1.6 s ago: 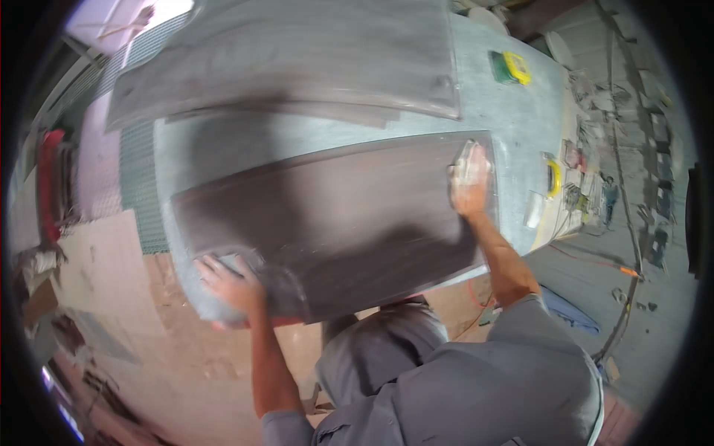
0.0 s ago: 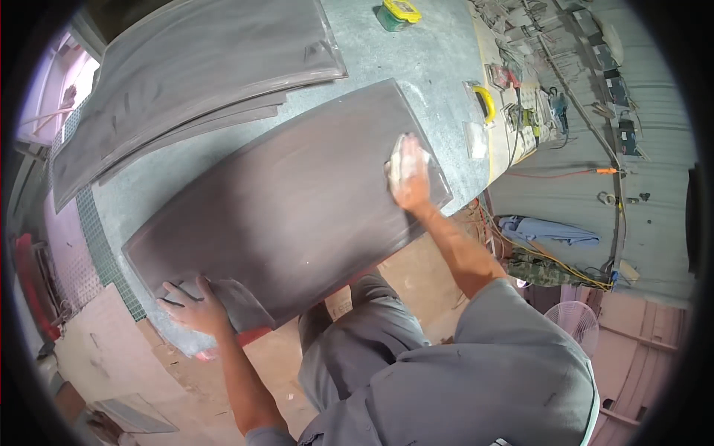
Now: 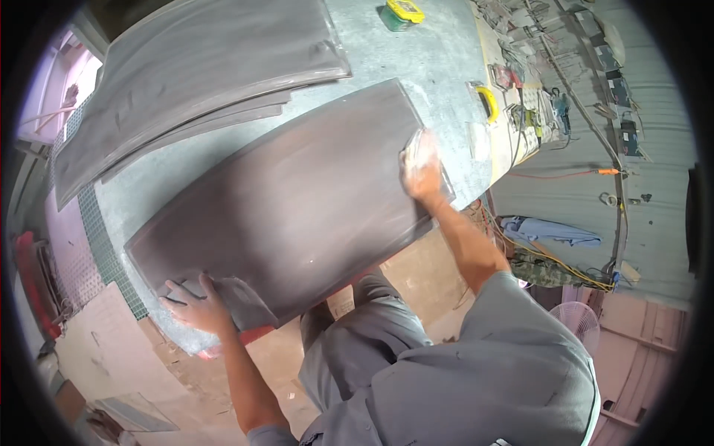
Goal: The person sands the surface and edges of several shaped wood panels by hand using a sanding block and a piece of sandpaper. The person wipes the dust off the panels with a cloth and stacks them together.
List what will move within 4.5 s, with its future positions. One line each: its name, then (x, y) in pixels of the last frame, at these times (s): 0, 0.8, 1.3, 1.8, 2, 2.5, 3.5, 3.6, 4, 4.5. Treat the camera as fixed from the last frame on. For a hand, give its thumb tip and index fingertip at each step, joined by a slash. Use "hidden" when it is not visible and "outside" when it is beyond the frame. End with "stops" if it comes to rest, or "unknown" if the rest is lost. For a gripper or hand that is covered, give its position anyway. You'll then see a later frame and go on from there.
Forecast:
notched gray-brown wood panel: (299, 201) (300, 200) (304, 194) (293, 216) (286, 217) (276, 223) (271, 216) (267, 215) (277, 224) (298, 208)
white square sandpaper pad: (416, 156) (404, 200) (290, 289) (344, 270) (279, 304) (303, 292) (232, 265) (246, 259) (381, 173) (248, 226)
left hand: (200, 272)/(168, 277) (196, 271)/(164, 276) (198, 264)/(165, 266) (208, 267)/(167, 270) (210, 265)/(169, 268) (211, 265)/(171, 268) (201, 273)/(174, 272) (200, 274)/(173, 272) (192, 283)/(170, 279) (189, 283)/(167, 279)
right hand: (411, 150)/(421, 134) (400, 193)/(415, 172) (296, 296)/(287, 270) (330, 283)/(328, 255) (285, 319)/(270, 306) (296, 311)/(277, 296) (236, 289)/(214, 261) (239, 284)/(220, 255) (365, 181)/(375, 156) (247, 244)/(236, 211)

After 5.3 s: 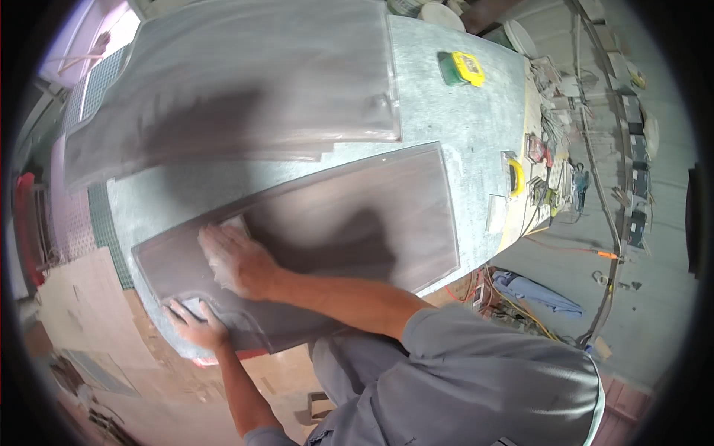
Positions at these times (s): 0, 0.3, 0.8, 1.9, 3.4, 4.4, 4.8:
notched gray-brown wood panel: (312, 240) (310, 244) (311, 244) (402, 307) (323, 241) (322, 244) (312, 249)
white square sandpaper pad: (226, 245) (421, 161) (470, 121) stops
white sanding block: (495, 214) (495, 214) (495, 214) (495, 214) (489, 201) (198, 236) (408, 192)
left hand: (198, 303)/(171, 301) (194, 303)/(167, 303) (260, 323)/(245, 336) (173, 385)/(177, 375) (280, 315)/(251, 334) (193, 304)/(159, 307) (187, 310)/(156, 314)
right hand: (232, 266)/(221, 232) (402, 173)/(413, 149) (450, 176)/(460, 167) (502, 254)/(484, 252) (481, 208)/(484, 186) (206, 248)/(201, 213) (399, 207)/(415, 174)

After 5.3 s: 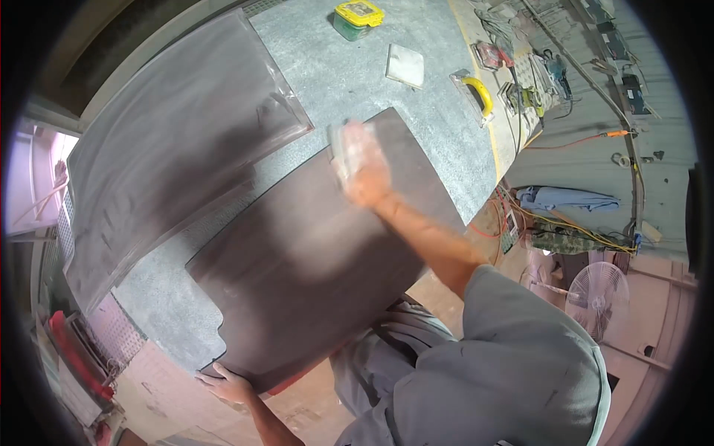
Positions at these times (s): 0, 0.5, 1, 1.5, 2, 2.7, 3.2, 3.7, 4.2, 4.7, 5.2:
notched gray-brown wood panel: (318, 245) (317, 246) (316, 249) (312, 254) (316, 254) (308, 266) (313, 257) (314, 257) (300, 292) (290, 305) (299, 276)
white sanding block: (353, 151) (371, 177) (436, 179) (398, 258) (350, 305) (372, 285) (321, 360) (457, 234) (237, 398) (232, 364) (259, 317)
left hand: (214, 368)/(196, 378) (213, 363)/(194, 373) (211, 361)/(190, 363) (213, 363)/(188, 364) (214, 360)/(189, 361) (215, 361)/(190, 359) (212, 361)/(188, 360) (210, 361)/(191, 356) (206, 373)/(202, 356) (192, 384)/(206, 354) (210, 360)/(197, 360)
right hand: (327, 169)/(335, 137) (340, 190)/(357, 160) (411, 182)/(429, 168) (381, 267)/(386, 244) (334, 310)/(336, 286) (356, 294)/(362, 269) (318, 364)/(310, 349) (427, 244)/(439, 220) (256, 403)/(235, 394) (239, 369)/(218, 348) (262, 325)/(250, 301)

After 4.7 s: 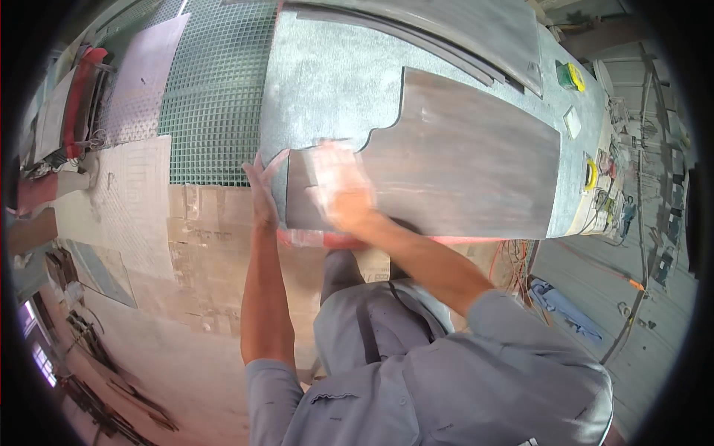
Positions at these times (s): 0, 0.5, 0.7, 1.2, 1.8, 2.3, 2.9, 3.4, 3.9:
notched gray-brown wood panel: (452, 167) (450, 163) (448, 163) (442, 168) (436, 173) (445, 168) (432, 173) (434, 170) (431, 164)
white sanding block: (334, 173) (407, 158) (522, 184) (505, 147) (403, 183) (428, 118) (520, 134) (461, 180) (573, 198)
left hand: (244, 162)/(290, 152) (287, 160)/(265, 153) (295, 161)/(266, 154) (283, 163)/(256, 156) (270, 166)/(244, 159) (280, 165)/(251, 157) (270, 163)/(245, 157) (265, 158)/(239, 155) (304, 184)/(264, 197)
right hand: (318, 190)/(328, 151) (394, 168)/(413, 139) (498, 168)/(518, 160) (505, 153)/(519, 138) (393, 210)/(400, 170) (409, 120)/(430, 95) (518, 124)/(532, 121) (442, 191)/(458, 162) (572, 197)/(584, 191)

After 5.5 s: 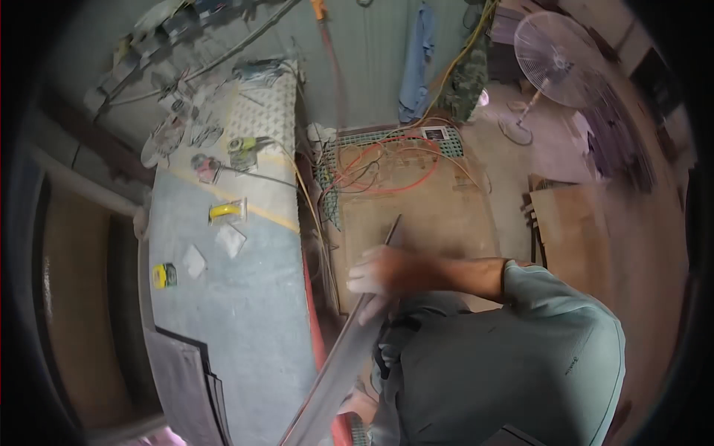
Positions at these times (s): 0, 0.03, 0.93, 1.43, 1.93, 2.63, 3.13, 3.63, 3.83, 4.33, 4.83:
notched gray-brown wood panel: (344, 357) (345, 353) (423, 204) (434, 182) (442, 143) (429, 140) (435, 112) (409, 102) (409, 94) (408, 94) (417, 99)
left hand: (298, 369)/(305, 355) (298, 364)/(305, 349) (404, 175)/(418, 176) (416, 142)/(426, 148) (415, 113)/(425, 118) (410, 106)/(417, 107) (412, 82)/(418, 85) (397, 77)/(397, 92) (407, 122)/(407, 132) (462, 209)/(457, 221) (424, 202)/(424, 211)
right hand: (362, 319)/(362, 284) (368, 319)/(368, 286) (534, 167)/(518, 169) (492, 163)/(491, 162) (489, 121)/(485, 120) (469, 127)/(470, 127) (439, 82)/(434, 86) (424, 70)/(420, 74) (421, 60)/(419, 66) (409, 66)/(417, 69) (417, 68)/(424, 73)

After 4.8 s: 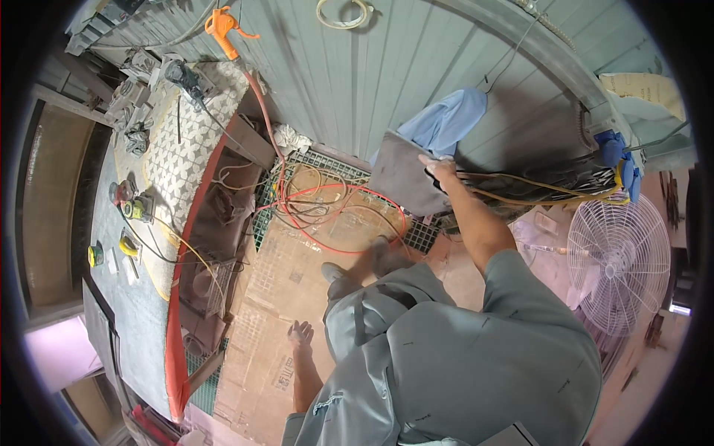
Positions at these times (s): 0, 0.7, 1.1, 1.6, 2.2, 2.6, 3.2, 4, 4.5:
notched gray-brown wood panel: hidden (98, 330) (98, 330) (98, 330) (98, 330) (98, 330) (102, 333) (119, 338) (141, 350)
left hand: (294, 322)/(297, 322) (322, 320)/(329, 324) (292, 324)/(298, 323) (312, 358)/(317, 356) (199, 383)/(202, 377) (160, 352)/(156, 366) (159, 349)/(157, 363) (146, 377)/(148, 361) (171, 406)/(166, 390)
right hand: (417, 155)/(429, 160) (430, 260)/(429, 263) (386, 249)/(390, 251) (266, 249)/(269, 251) (164, 318)/(168, 314) (124, 310)/(129, 308) (103, 291)/(113, 280) (126, 279)/(134, 276) (138, 317)/(139, 306)

